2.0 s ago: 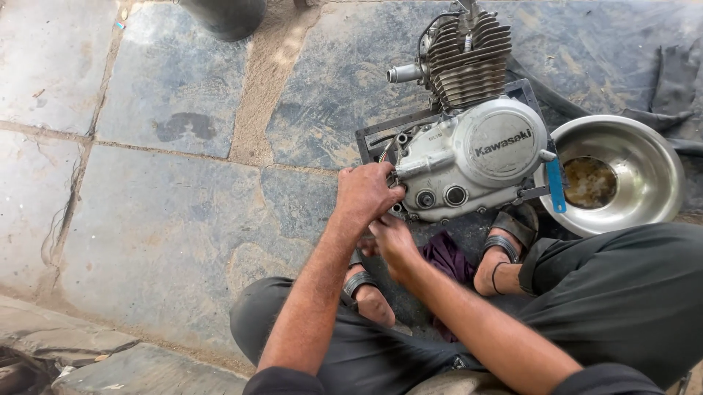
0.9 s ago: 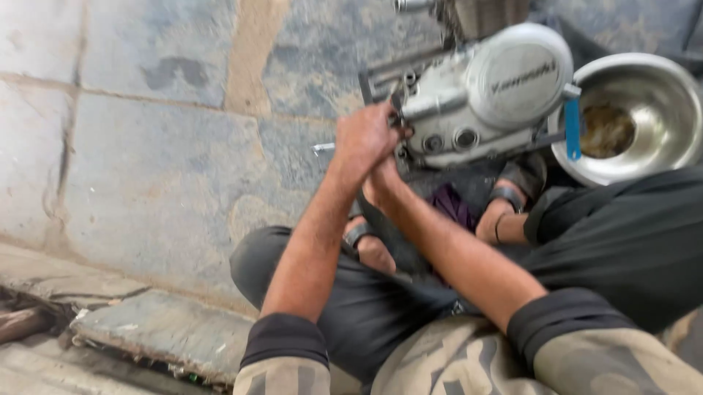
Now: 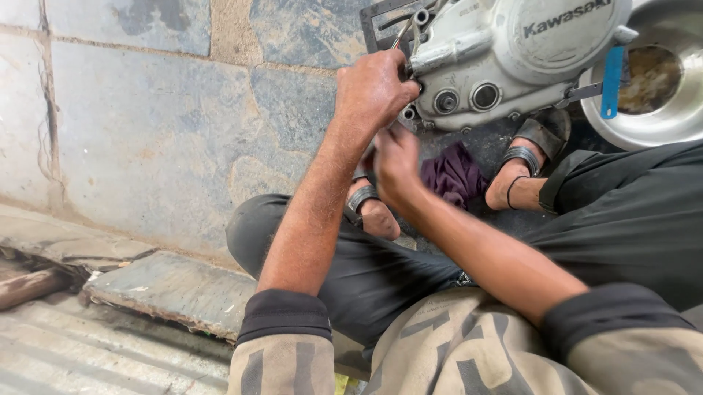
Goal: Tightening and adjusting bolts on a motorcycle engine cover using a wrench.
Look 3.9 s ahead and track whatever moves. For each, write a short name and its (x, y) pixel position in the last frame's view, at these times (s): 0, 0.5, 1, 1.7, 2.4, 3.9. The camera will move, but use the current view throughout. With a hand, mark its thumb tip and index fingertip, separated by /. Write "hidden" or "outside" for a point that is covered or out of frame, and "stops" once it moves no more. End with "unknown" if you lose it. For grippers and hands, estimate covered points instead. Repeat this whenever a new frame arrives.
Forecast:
left hand: (408, 91)/(398, 78) (407, 92)/(396, 67) (415, 91)/(395, 67) (410, 94)/(398, 63) (412, 93)/(400, 67) (407, 97)/(402, 76)
right hand: (377, 124)/(368, 128) (394, 140)/(383, 143) (390, 161)/(380, 164) (354, 123)/(348, 129) (393, 156)/(383, 156) (380, 151)/(372, 151)

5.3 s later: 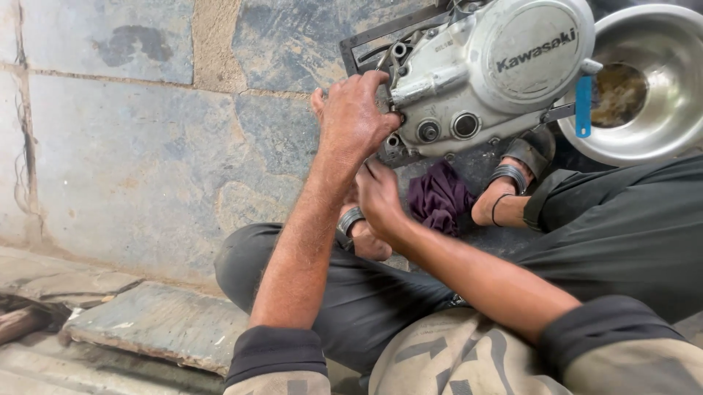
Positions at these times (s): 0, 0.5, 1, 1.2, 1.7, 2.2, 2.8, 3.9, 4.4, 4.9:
silver ring wrench: (367, 167) (377, 170) (381, 164) (315, 134) (393, 172) (311, 126) (393, 169) hidden (390, 171) (314, 132)
right hand: (360, 165)/(355, 168) (369, 174)/(361, 181) (377, 168)/(371, 172) (342, 130)/(331, 132) (388, 176)/(380, 173) (344, 149)/(341, 147) (385, 176)/(376, 176) (352, 152)/(348, 144) (381, 179)/(374, 169) (351, 144)/(344, 148)

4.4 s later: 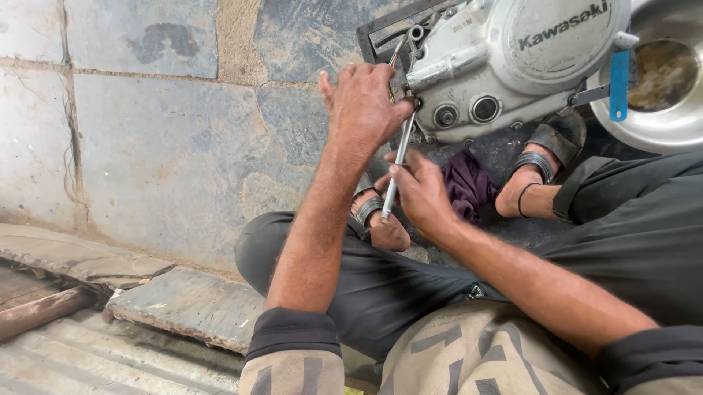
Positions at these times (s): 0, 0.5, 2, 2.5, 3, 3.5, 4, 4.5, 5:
silver ring wrench: (400, 160) (325, 122) (374, 151) (408, 176) (398, 173) (393, 167) (317, 153) (421, 164) (326, 150)
left hand: (407, 109)/(389, 76) (412, 107)/(387, 69) (419, 89)/(399, 83) (412, 109)/(382, 80) (398, 95)/(384, 84) (402, 107)/(398, 93) (396, 107)/(401, 87) (402, 102)/(398, 92) (402, 99)/(394, 82)
right hand: (390, 168)/(384, 158) (362, 134)/(356, 138) (373, 134)/(366, 137) (399, 187)/(393, 186) (387, 191)/(381, 189) (384, 169)/(379, 173) (365, 151)/(358, 148) (418, 166)/(408, 162) (370, 146)/(364, 136)

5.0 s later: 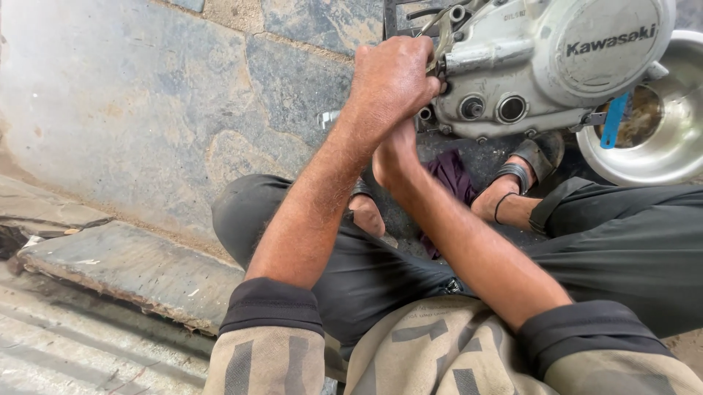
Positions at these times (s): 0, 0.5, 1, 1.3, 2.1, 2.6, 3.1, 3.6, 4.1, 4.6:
silver ring wrench: (333, 116) (421, 146) (394, 136) (417, 150) (390, 137) (387, 137) (407, 140) (395, 134) (427, 157) (424, 149)
left hand: (426, 80)/(422, 61) (430, 82)/(421, 64) (421, 85)/(417, 63) (428, 90)/(413, 70) (427, 93)/(422, 68) (419, 85)/(420, 62) (434, 88)/(423, 69) (434, 87)/(423, 62) (441, 95)/(418, 79) (431, 92)/(418, 64)
right hand: (378, 122)/(374, 111) (416, 145)/(407, 141) (387, 127)/(376, 135) (410, 153)/(400, 155) (386, 129)/(380, 133) (384, 144)/(376, 134) (402, 136)/(393, 140) (392, 136)/(381, 141) (425, 149)/(419, 152) (421, 145)/(417, 146)

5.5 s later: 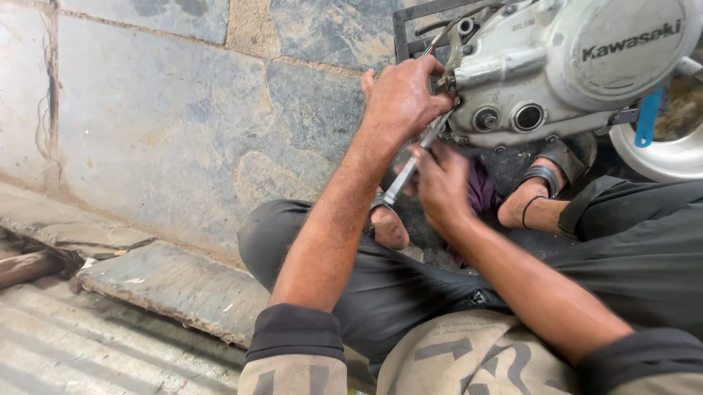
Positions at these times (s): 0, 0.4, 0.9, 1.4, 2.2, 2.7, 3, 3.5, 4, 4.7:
silver ring wrench: (420, 153) (417, 154) (414, 156) (402, 138) (419, 157) (408, 147) (402, 141) (410, 148) (407, 131) (430, 155)
left hand: (445, 103)/(439, 72) (449, 104)/(432, 67) (435, 98)/(422, 73) (433, 101)/(428, 71) (430, 97)/(420, 82) (432, 104)/(424, 91) (428, 103)/(423, 84) (432, 99)/(421, 91) (444, 99)/(426, 71) (439, 91)/(423, 90)
right hand: (415, 147)/(409, 149) (389, 133)/(383, 140) (408, 150)/(401, 156) (401, 135)/(389, 141) (414, 148)/(404, 158) (397, 133)/(387, 143) (390, 132)/(382, 139) (415, 142)/(403, 145) (396, 123)/(386, 127) (424, 137)/(415, 140)

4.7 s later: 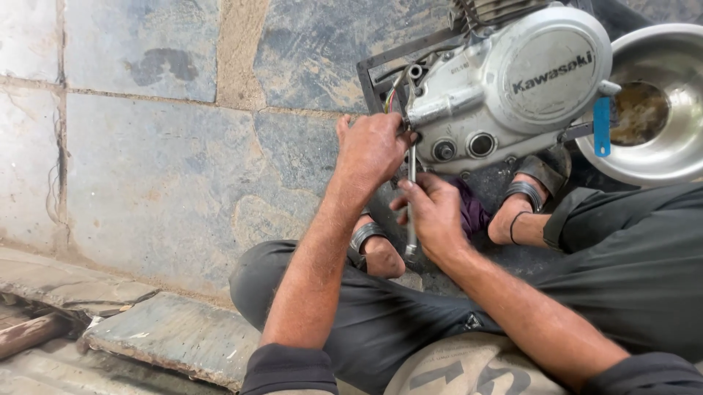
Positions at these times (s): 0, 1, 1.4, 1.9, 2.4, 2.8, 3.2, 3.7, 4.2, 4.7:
silver ring wrench: (412, 196) (395, 185) (417, 190) (414, 187) (411, 185) (416, 192) (422, 199) (387, 192) (414, 196) (401, 202)
left hand: (413, 137)/(399, 135) (412, 131)/(403, 125) (418, 131)/(407, 129) (403, 133)/(401, 128) (409, 130)/(403, 124) (404, 137)/(404, 124) (406, 140)/(398, 131) (409, 144)/(401, 120) (412, 146)/(399, 121) (404, 148)/(394, 119)
right hand: (404, 180)/(397, 182) (386, 188)/(377, 195) (411, 189)/(402, 193) (371, 161)/(365, 171) (410, 184)/(403, 175) (373, 167)/(371, 166) (418, 199)/(410, 187) (382, 187)/(376, 190) (408, 196)/(400, 185) (394, 204)/(387, 197)

